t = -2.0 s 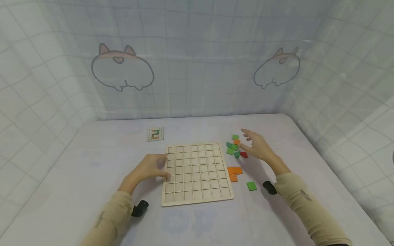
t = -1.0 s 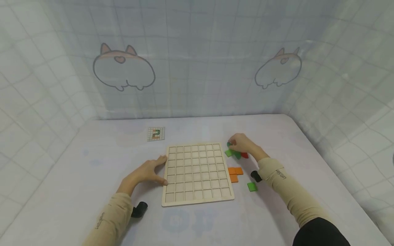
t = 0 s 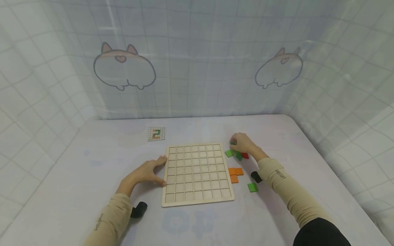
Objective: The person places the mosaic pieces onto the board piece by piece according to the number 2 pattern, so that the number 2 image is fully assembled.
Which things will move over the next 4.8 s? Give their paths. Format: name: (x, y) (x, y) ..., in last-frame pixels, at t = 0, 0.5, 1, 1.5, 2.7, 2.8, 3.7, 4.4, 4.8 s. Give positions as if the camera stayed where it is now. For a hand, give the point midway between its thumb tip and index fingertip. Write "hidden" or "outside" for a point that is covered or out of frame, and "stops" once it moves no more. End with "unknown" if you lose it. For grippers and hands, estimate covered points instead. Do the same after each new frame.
dark green quarter-circle tile: (233, 143) (232, 144) (217, 144) (206, 148) (202, 153) stops
right hand: (226, 146) (226, 146) (211, 146) (200, 150) (197, 154) (196, 154) (221, 138) (232, 137) (232, 137)

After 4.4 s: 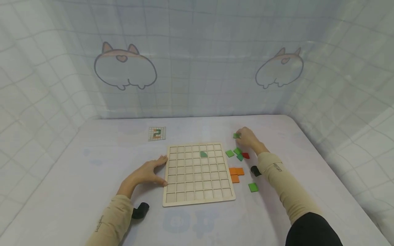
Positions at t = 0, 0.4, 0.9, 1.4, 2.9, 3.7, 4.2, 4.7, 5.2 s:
light green square tile: (236, 136) (235, 135) (235, 134) (220, 134) (192, 152) (196, 155) stops
right hand: (233, 137) (232, 137) (232, 136) (217, 136) (187, 153) (191, 158) (189, 157) (192, 156) (215, 141)

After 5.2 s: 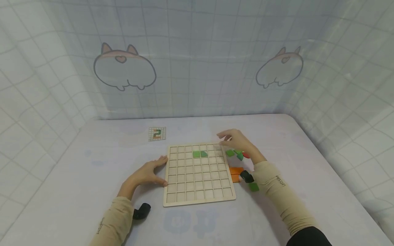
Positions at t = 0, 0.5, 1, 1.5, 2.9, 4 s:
orange square tile: (241, 140) (241, 140) (241, 141) (242, 141) (208, 137) (187, 149)
right hand: (214, 140) (233, 142) (238, 140) (238, 142) (204, 138) (180, 152)

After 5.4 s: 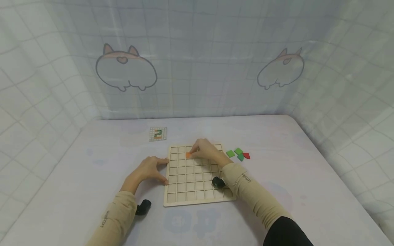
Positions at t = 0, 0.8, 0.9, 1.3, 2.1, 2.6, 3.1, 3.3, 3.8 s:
right hand: (183, 157) (218, 144) (222, 146) (233, 147) (234, 156) (235, 157) (233, 159) (232, 159) (236, 161)

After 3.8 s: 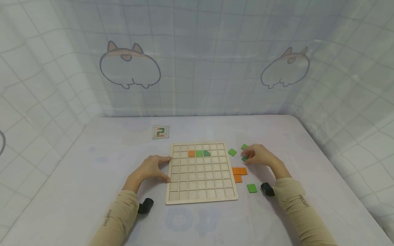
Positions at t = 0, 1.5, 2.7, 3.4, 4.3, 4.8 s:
light green square tile: (232, 152) (217, 150) (207, 159) stops
right hand: (238, 160) (212, 152) (202, 160) (202, 162) (240, 148) (245, 148)

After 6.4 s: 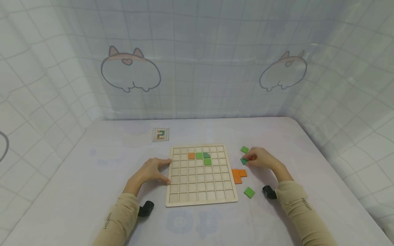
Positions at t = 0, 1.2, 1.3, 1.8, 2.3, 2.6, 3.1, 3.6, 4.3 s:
dark green quarter-circle tile: (244, 161) (241, 161) (241, 161) (240, 162) (237, 158) (221, 156) (207, 165) (207, 168) (207, 170)
right hand: (241, 163) (236, 165) (236, 164) (236, 166) (233, 161) (217, 159) (201, 168) stops

